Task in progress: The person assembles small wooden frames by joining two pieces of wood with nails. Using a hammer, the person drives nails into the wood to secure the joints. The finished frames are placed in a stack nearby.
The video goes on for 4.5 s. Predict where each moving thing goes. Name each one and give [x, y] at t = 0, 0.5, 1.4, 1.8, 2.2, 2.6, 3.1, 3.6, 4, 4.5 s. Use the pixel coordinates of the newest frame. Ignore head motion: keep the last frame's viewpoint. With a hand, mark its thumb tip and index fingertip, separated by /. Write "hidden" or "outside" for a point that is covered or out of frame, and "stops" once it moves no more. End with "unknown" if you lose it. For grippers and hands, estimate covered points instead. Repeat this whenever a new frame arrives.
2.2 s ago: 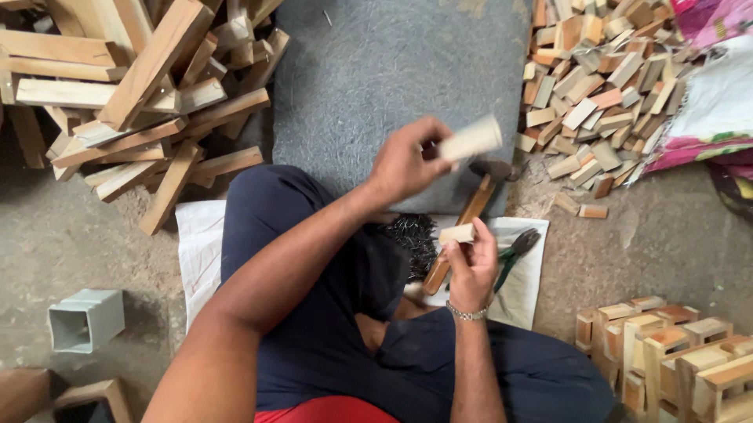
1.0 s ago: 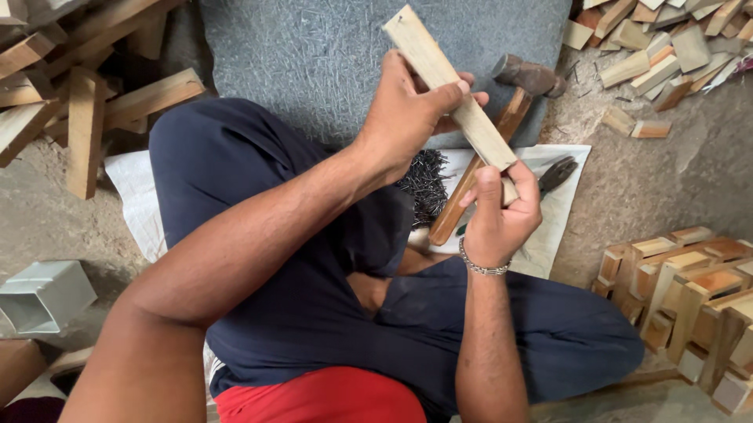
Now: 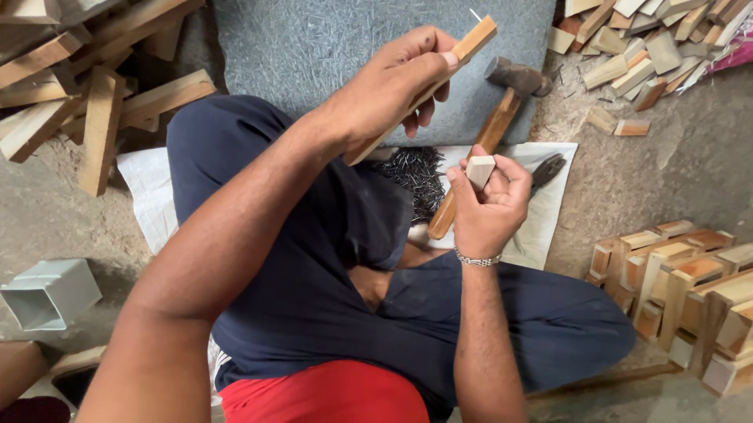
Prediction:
long pale wooden slat: [421, 89] [389, 78] [383, 61] [386, 61] [383, 63] [369, 57] [373, 52] [376, 49] [365, 51] [405, 62]
small pale wooden block: [479, 172] [453, 118] hidden hidden hidden hidden hidden hidden hidden outside
hammer with wooden handle: [482, 148] [482, 148] [482, 148] [482, 148] [482, 148] [467, 168] [498, 167] [613, 310] [494, 145] [476, 168]
left hand: [448, 59]/[451, 72] [444, 92]/[455, 63] [433, 105]/[442, 74] [435, 104]/[444, 72] [431, 106]/[444, 77] [429, 97]/[437, 72] [430, 92]/[432, 75] [439, 83]/[427, 74] [431, 81]/[433, 28] [439, 12]/outside
right hand: [453, 171]/[493, 158] [439, 128]/[464, 106] [431, 103]/[447, 73] [433, 103]/[447, 72] [436, 104]/[457, 74] [451, 177]/[446, 173] [459, 212]/[475, 204] [509, 246]/[536, 212] [456, 183]/[484, 166] [452, 182]/[471, 162]

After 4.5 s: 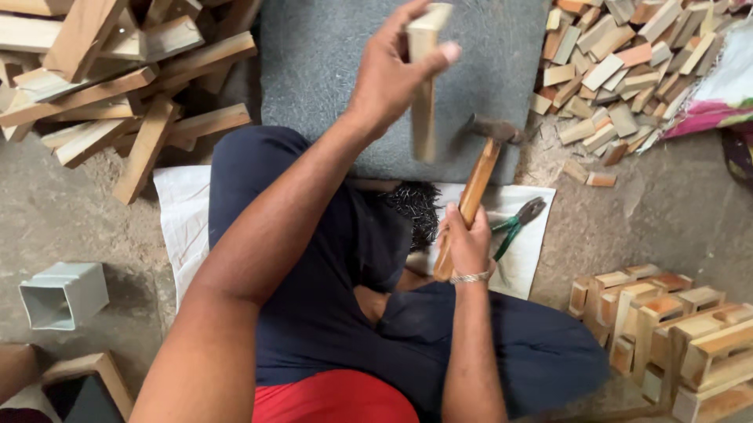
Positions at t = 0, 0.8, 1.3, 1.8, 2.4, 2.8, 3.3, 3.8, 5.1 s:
long pale wooden slat: [422, 94] [416, 130] [428, 95] [425, 98] [414, 97] [430, 93] [444, 95] [447, 95] [406, 85]
small pale wooden block: [429, 22] hidden hidden hidden hidden hidden hidden hidden [345, 65]
small pale wooden block: hidden hidden hidden [583, 163] [470, 142] hidden hidden hidden hidden
hammer with wooden handle: [472, 197] [454, 203] [454, 203] [454, 203] [454, 203] [454, 203] [454, 203] [454, 203] [637, 350]
left hand: [456, 57]/[437, 2] [446, 173]/[471, 142] [460, 131]/[474, 105] [472, 134]/[484, 95] [440, 142]/[454, 124] [454, 144]/[464, 118] [456, 142]/[467, 116] [456, 141]/[471, 113] [449, 127]/[478, 31]
right hand: [451, 206]/[469, 191] [455, 170]/[462, 149] [548, 125]/[549, 100] [567, 175]/[602, 153] [454, 148]/[466, 120] [453, 144]/[464, 117] [454, 144]/[470, 114] [457, 140]/[471, 111] [534, 267]/[544, 260]

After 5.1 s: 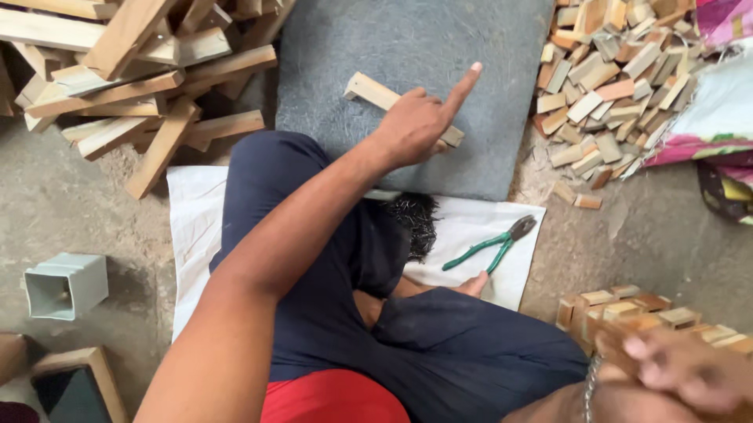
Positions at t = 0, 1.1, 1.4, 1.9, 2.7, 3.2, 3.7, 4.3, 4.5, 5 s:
long pale wooden slat: [406, 112] [440, 137] [418, 143] stops
small pale wooden block: [351, 93] [472, 158] [463, 164] stops
small pale wooden block: hidden [440, 107] [373, 116] stops
long orange-brown wooden slat: [127, 29] [127, 29] [127, 29] [131, 36] outside [289, 160] [382, 261] [417, 301] [417, 255] [418, 246]
hammer with wooden handle: [618, 350] [463, 233] [456, 228] stops
left hand: [442, 150]/[470, 68] [430, 133]/[426, 108] [370, 136]/[369, 109] [216, 65]/[186, 32] [142, 39]/[130, 39] [179, 149]/[185, 153] [329, 232]/[335, 199] [365, 260]/[381, 203] [367, 240]/[375, 197] [406, 259]/[425, 231]
right hand: [524, 275]/[532, 269] [446, 236]/[442, 241] [432, 232]/[434, 236] [424, 230]/[443, 236] [426, 234]/[442, 236] [418, 266]/[464, 232] [435, 297]/[448, 299] [453, 354]/[490, 373] [453, 290]/[482, 271] [441, 268]/[460, 247]

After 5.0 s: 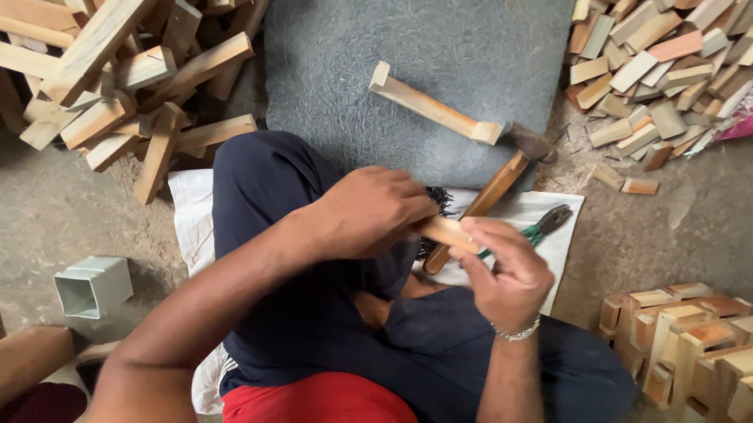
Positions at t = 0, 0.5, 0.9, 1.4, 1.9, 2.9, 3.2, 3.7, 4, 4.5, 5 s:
long pale wooden slat: [433, 110] [429, 88] [428, 91] [446, 114] hidden hidden hidden hidden hidden [421, 106] [425, 107]
small pale wooden block: [486, 133] [517, 123] [513, 112] hidden hidden hidden hidden hidden hidden hidden hidden
long orange-brown wooden slat: [426, 224] [386, 42] [377, 34] [455, 96] [454, 94] [460, 103] [461, 103] [460, 101] [456, 97] [435, 98] [439, 99]
hammer with wooden handle: [482, 202] [482, 202] [482, 202] [482, 202] [482, 202] [482, 202] [482, 202] [486, 206] [505, 219] [604, 310] [549, 225]
left hand: [414, 239]/[433, 209] outside outside [476, 118]/[480, 107] [480, 134]/[500, 110] [489, 143]/[503, 118] [489, 145]/[503, 120] [488, 146]/[505, 116] [486, 140]/[534, 60] [479, 120]/[521, 41] [479, 126]/[519, 45]
right hand: [454, 249]/[474, 226] [437, 104]/[438, 79] [438, 98]/[428, 81] [491, 160]/[523, 134] [482, 146]/[505, 120] [476, 147]/[496, 118] [478, 147]/[500, 118] [469, 203]/[490, 202] [484, 223]/[485, 213] [487, 225]/[500, 224] [500, 248]/[510, 238]

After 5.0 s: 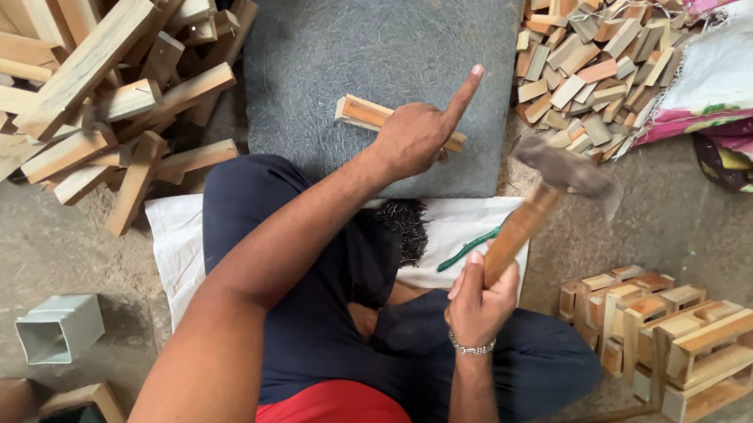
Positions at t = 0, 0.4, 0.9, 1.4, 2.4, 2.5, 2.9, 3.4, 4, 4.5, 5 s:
long pale wooden slat: [392, 130] [388, 130] [385, 61] [385, 84] [401, 83] hidden hidden hidden [397, 90] [381, 89] hidden
long orange-brown wooden slat: [404, 125] [400, 125] [377, 77] [389, 73] [407, 77] [409, 78] [406, 87] [405, 85] [404, 83] [386, 80] [411, 78]
hammer with wooden handle: [515, 231] [489, 226] [473, 212] [496, 198] [478, 191] [471, 191] [420, 199] [413, 201] [456, 192] stops
left hand: [444, 144]/[470, 72] [439, 147]/[467, 75] [365, 36]/[312, 11] [369, 75]/[333, 50] [440, 118]/[446, 96] [440, 120]/[450, 100] [442, 119]/[452, 99] [434, 121]/[444, 101] [443, 122]/[454, 96] [388, 135]/[398, 101] [437, 120]/[455, 77]
right hand: [474, 257]/[482, 247] [456, 247]/[464, 240] [455, 217]/[482, 210] [427, 107]/[446, 79] [469, 195]/[466, 190] [460, 201]/[458, 194] [412, 212]/[414, 196] [404, 213]/[406, 198] [454, 185]/[498, 173] [427, 119]/[446, 87] [431, 120]/[445, 89]

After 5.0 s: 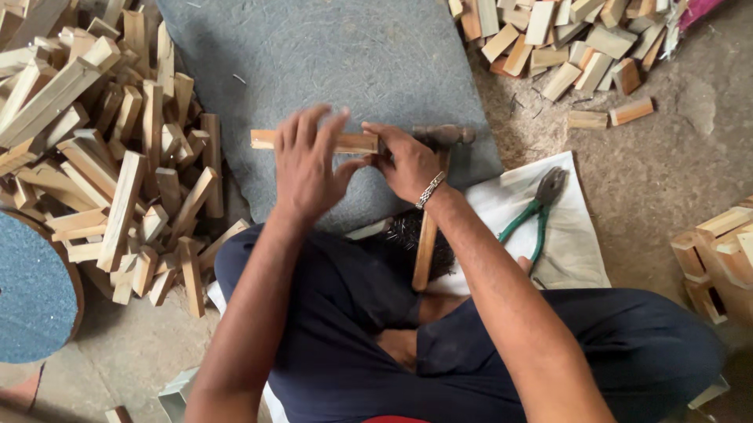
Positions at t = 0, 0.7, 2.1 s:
long orange-brown wooden slat: [314, 141] [316, 137] [323, 128]
hammer with wooden handle: [431, 211] [431, 211] [454, 214]
left hand: [353, 165]/[336, 126] [338, 135]/[335, 136] [363, 145]/[357, 123]
right hand: [371, 156]/[365, 124] [365, 153]/[372, 125] [439, 231]/[439, 224]

